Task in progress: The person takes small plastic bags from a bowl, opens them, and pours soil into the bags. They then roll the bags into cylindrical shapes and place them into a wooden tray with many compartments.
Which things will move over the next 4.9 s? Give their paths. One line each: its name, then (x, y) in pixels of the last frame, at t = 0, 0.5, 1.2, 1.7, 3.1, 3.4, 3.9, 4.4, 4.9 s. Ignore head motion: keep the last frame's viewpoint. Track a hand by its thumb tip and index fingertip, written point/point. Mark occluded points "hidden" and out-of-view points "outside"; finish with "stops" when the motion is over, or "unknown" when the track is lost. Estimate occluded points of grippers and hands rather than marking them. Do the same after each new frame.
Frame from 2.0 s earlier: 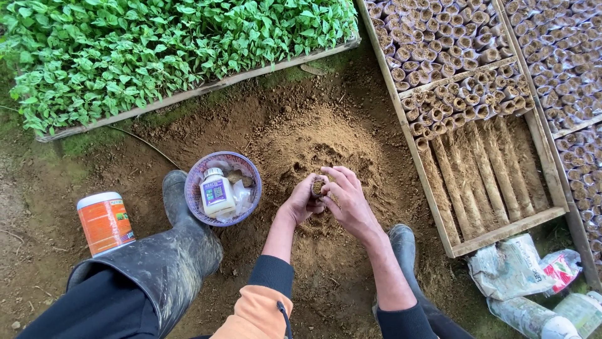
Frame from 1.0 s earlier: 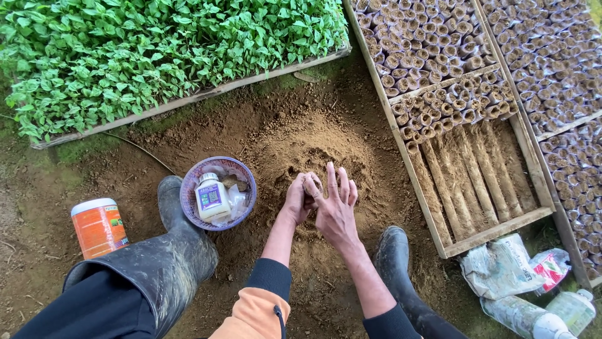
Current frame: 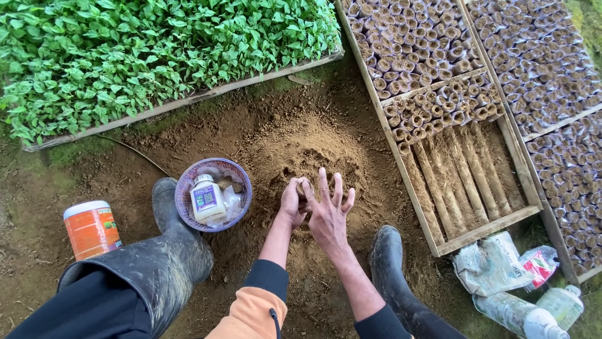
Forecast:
left hand: (302, 176)/(308, 187) (308, 176)/(315, 188) (311, 172)/(317, 184) (312, 170)/(318, 184) (306, 168)/(315, 176) (312, 168)/(322, 175) (308, 170)/(310, 182) (299, 175)/(304, 182) (302, 173)/(305, 186)
right hand: (328, 209)/(304, 185) (331, 211)/(307, 188) (336, 209)/(308, 185) (335, 208)/(313, 183) (325, 195)/(310, 175) (316, 177)/(320, 170) (311, 178)/(308, 177) (327, 184)/(326, 168) (319, 193)/(304, 179)

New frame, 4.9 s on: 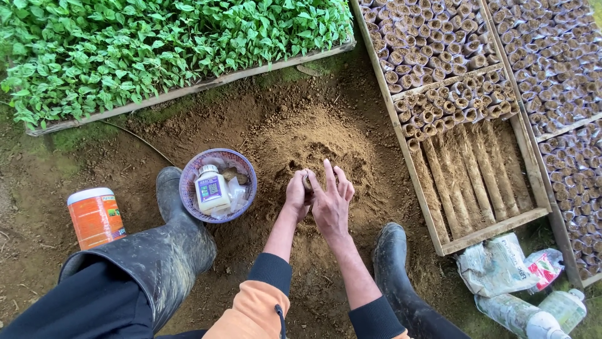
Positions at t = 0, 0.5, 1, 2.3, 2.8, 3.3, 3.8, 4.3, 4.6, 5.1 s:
small soil-filled plastic bag: (308, 184) (312, 176) (321, 178) (321, 183) (321, 194) (333, 204) (418, 185) (427, 150) (424, 147) (419, 149)
left hand: (307, 168)/(310, 181) (309, 161)/(319, 172) (315, 165)/(328, 175) (312, 168)/(325, 184) (312, 174)/(327, 185) (309, 173)/(330, 194) (332, 264)/(329, 228) stops
right hand: (325, 190)/(309, 175) (320, 187)/(309, 173) (326, 187)/(315, 175) (319, 199)/(324, 164) (317, 204)/(317, 184) (325, 210)/(325, 197) (401, 191)/(403, 184) (419, 153)/(424, 154) stops

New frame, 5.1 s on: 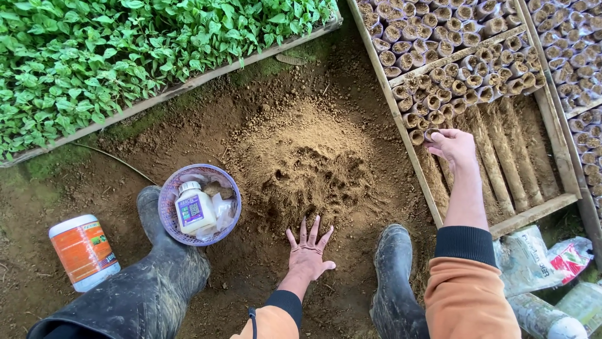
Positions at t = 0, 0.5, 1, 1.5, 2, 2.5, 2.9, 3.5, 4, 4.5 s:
left hand: (335, 264)/(330, 228) (336, 263)/(332, 227) (335, 263)/(330, 227) (334, 264)/(331, 228) (335, 259)/(332, 223) (320, 206)/(330, 196) (304, 189)/(319, 186) (206, 195)/(203, 193) (197, 215)/(170, 196) (212, 200)/(196, 180)
right hand: (435, 138)/(437, 134) (434, 138)/(433, 136) (440, 139)/(441, 136) (435, 133)/(439, 135) (448, 152)/(445, 150) (334, 204)/(329, 200) (305, 232)/(305, 201) (304, 214)/(328, 191) (301, 213)/(321, 191) (319, 194)/(332, 184)

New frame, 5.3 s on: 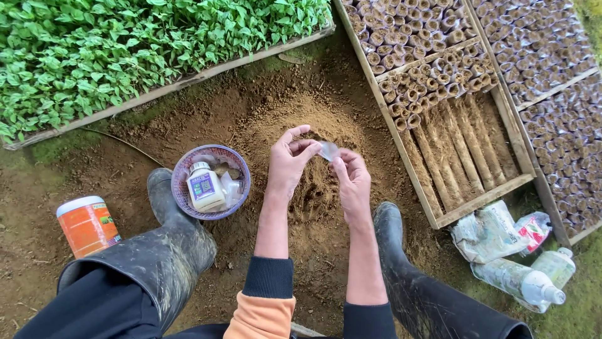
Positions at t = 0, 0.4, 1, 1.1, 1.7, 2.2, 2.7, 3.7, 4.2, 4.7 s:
small clear plastic bag: (327, 151) (330, 149) (328, 157) (323, 159) (326, 146) (324, 146) (321, 149) (311, 148) (305, 160) (273, 140)
left hand: (321, 147)/(307, 126) (319, 134)/(312, 120) (323, 156)/(315, 138) (320, 152)/(314, 138) (295, 134)/(303, 125) (293, 138)/(299, 128) (293, 140)/(299, 130) (310, 154)/(300, 135) (285, 145)/(289, 129) (253, 136)/(253, 120)
right hand: (335, 157)/(334, 153) (340, 147)/(333, 149) (327, 154)/(333, 145) (330, 153)/(331, 152) (333, 143)/(334, 146) (333, 145)/(333, 149) (328, 147)/(327, 150) (315, 149)/(312, 145) (292, 177)/(297, 166) (300, 149)/(329, 131)

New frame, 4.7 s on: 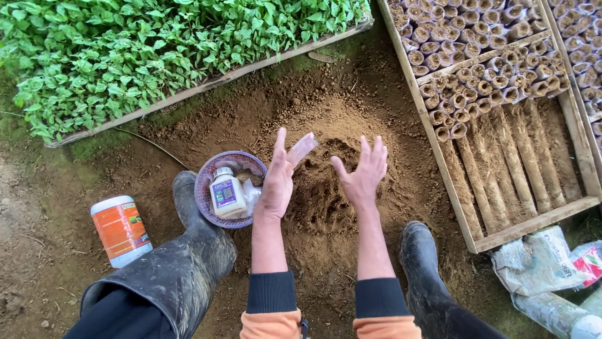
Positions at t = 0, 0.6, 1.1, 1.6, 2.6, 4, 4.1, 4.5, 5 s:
small clear plastic bag: (302, 149) (320, 171) (331, 184) (325, 182) (326, 181) (325, 177) stops
left hand: (281, 146)/(283, 125) (349, 172)/(340, 153) (332, 209)/(334, 199) (328, 211)/(332, 197) (327, 211)/(331, 197) (330, 202)/(330, 191) (328, 197)/(331, 184) (335, 210)/(330, 195) (325, 208)/(326, 186)
right hand: (331, 156)/(363, 136) (331, 159)/(334, 178) (341, 184)/(334, 172) (343, 190)/(341, 163) (345, 186)/(345, 177) (342, 182)/(340, 172) (338, 194)/(333, 178) (344, 194)/(343, 177) (344, 191)/(336, 170)

